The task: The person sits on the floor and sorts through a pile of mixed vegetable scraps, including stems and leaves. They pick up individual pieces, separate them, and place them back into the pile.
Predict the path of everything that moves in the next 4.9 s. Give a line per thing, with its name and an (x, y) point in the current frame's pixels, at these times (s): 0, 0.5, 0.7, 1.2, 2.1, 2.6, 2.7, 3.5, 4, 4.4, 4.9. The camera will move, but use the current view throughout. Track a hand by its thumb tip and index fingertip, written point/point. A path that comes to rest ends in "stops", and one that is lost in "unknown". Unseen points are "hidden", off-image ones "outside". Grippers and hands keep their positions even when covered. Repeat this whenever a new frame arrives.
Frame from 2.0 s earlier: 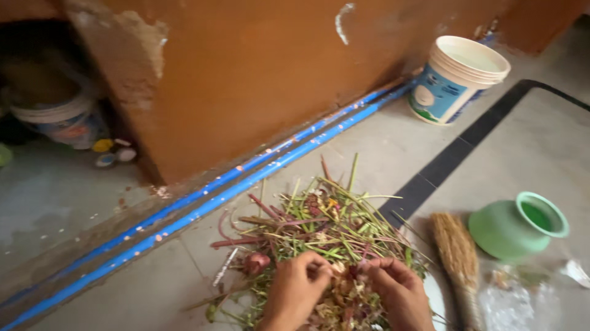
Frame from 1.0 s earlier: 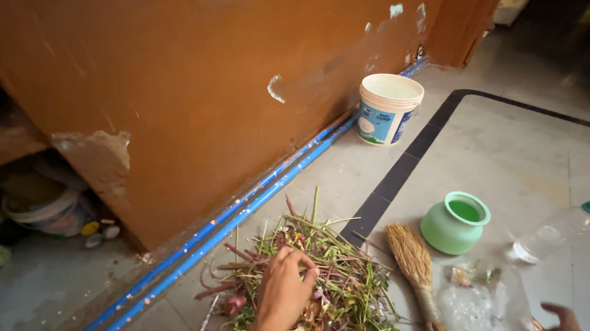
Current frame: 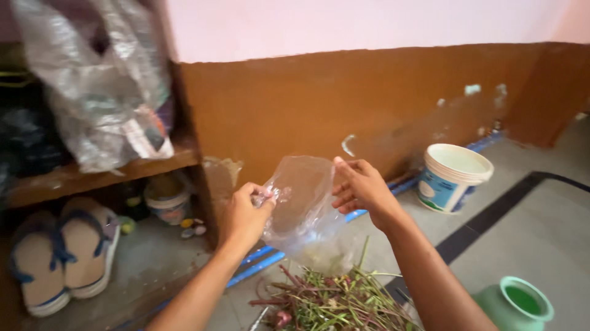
clear plastic bag: (304, 210) (247, 259) (241, 245) (207, 300) stops
long reddish vegetable stem: hidden hidden hidden hidden (310, 281) (299, 276) (297, 273) (309, 276) (307, 281) (320, 281) (318, 288)
left hand: (273, 200)/(267, 196) (219, 240)/(213, 237) (218, 235)/(204, 222) (282, 274)/(283, 270) (302, 286)/(299, 277) (297, 279)/(294, 267) (298, 278)/(290, 266) (306, 289)/(308, 288) (296, 282)/(298, 281) (302, 282)/(305, 285) (317, 292)/(315, 288)
right hand: (340, 164)/(339, 177) (321, 265)/(317, 256) (326, 287)/(318, 278) (328, 270)/(324, 264) (319, 282)/(319, 282) (307, 281)/(305, 279) (303, 279)/(300, 275) (310, 279)/(312, 279) (313, 286)/(317, 287) (335, 274)/(334, 273) (322, 289)/(324, 288)

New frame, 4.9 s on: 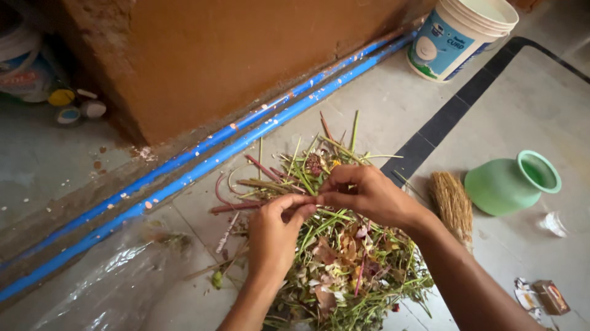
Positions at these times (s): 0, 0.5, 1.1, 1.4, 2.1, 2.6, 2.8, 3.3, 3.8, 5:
long reddish vegetable stem: (315, 200) (315, 200) (341, 154) (404, 209) (358, 148) (353, 196) (350, 182) (346, 179) (326, 177) (247, 145)
left hand: (313, 205)/(309, 200) (310, 210)/(310, 208) (311, 209)/(310, 206) (301, 203)/(300, 201) (318, 199)/(315, 199) (305, 202)/(304, 198) (295, 195)/(296, 194) (305, 197)/(307, 203) (300, 194)/(305, 202) (220, 176)/(224, 182)
right hand: (323, 202)/(324, 199) (319, 179)/(318, 187) (348, 149)/(351, 144) (396, 128)/(397, 121) (363, 151)/(364, 144) (317, 199)/(315, 190) (330, 185)/(327, 179) (317, 204)/(308, 195) (329, 170)/(327, 166) (493, 102)/(487, 105)

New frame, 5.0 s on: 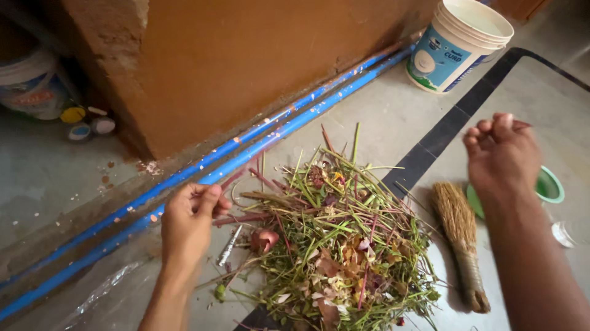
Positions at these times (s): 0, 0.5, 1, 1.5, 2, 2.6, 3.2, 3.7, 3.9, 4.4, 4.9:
long reddish vegetable stem: (251, 158) (323, 171) (337, 172) (362, 187) (341, 171) (302, 182) (322, 162) (356, 193) (357, 188) (338, 202) (328, 206)
left hand: (224, 188)/(228, 194) (281, 202)/(287, 194) (292, 213)/(296, 190) (301, 213)/(312, 201) (275, 202)/(285, 194) (245, 197)/(254, 191) (270, 199)/(281, 193) (300, 218)/(303, 210) (306, 223)/(303, 214) (279, 203)/(279, 196) (258, 200)/(246, 193)
right hand: (494, 114)/(487, 117) (331, 181)/(333, 165) (302, 211)/(304, 203) (315, 198)/(320, 197) (421, 120)/(428, 129) (498, 118)/(499, 126) (362, 175)/(362, 141) (333, 211)/(326, 199) (333, 205)/(328, 196) (315, 217)/(313, 206) (301, 230)/(302, 223)

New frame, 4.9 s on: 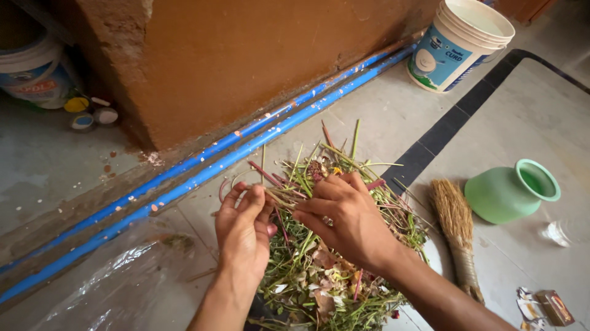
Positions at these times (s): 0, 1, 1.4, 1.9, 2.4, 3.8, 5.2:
long reddish vegetable stem: (327, 198) (335, 192) (326, 190) (324, 195) (326, 187) (368, 180) (321, 193)
left hand: (258, 191)/(247, 185) (297, 197)/(305, 195) (287, 195)/(293, 189) (307, 210)/(312, 205) (295, 198)/(302, 194) (326, 214)/(315, 209) (301, 197)/(301, 192)
right hand: (301, 219)/(302, 212) (339, 193)/(331, 188) (311, 200)/(301, 185) (309, 191)/(305, 187) (310, 190)/(305, 185) (334, 192)/(328, 184) (313, 196)/(313, 191)

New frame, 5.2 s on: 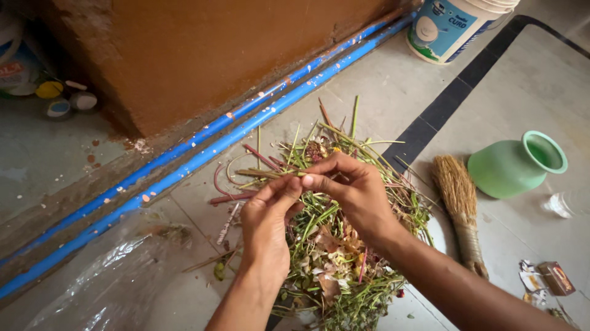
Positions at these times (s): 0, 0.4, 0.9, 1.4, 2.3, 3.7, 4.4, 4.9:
long reddish vegetable stem: (318, 177) (356, 169) (293, 174) (317, 186) (326, 190) (330, 169) (330, 173) (322, 181)
left hand: (297, 181)/(296, 176) (318, 186)/(311, 182) (298, 175)/(296, 160) (344, 212)/(348, 203) (332, 199)/(336, 199) (313, 185)/(307, 176) (274, 167)/(272, 163) (308, 179)/(304, 169)
right hand: (310, 179)/(309, 175) (358, 127)/(354, 132) (404, 107)/(402, 103) (314, 171)/(310, 161) (438, 102)/(442, 102) (334, 169)/(330, 163) (328, 178)/(326, 174) (329, 185)/(318, 173)

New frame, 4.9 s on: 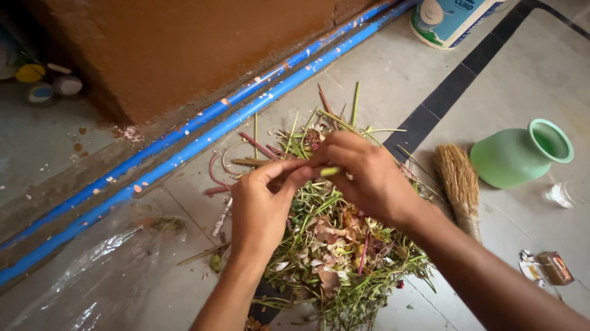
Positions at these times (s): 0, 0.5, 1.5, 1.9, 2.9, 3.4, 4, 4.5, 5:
long reddish vegetable stem: (323, 172) (344, 153) (325, 163) (327, 168) (388, 152) (328, 173) (349, 155) (324, 174) (330, 179)
left hand: (308, 169)/(304, 159) (305, 169)/(302, 165) (316, 166)/(302, 144) (312, 176)/(308, 168) (311, 163)/(307, 148) (318, 177)/(315, 171) (324, 179)/(327, 176) (322, 177)/(310, 172) (321, 184)/(323, 178)
right hand: (329, 175)/(318, 163) (314, 169)/(312, 171) (335, 168)/(326, 154) (334, 165)/(332, 155) (387, 115)/(379, 114) (333, 178)/(332, 169) (367, 118)/(353, 132) (337, 179)/(332, 170) (336, 174)/(327, 177)

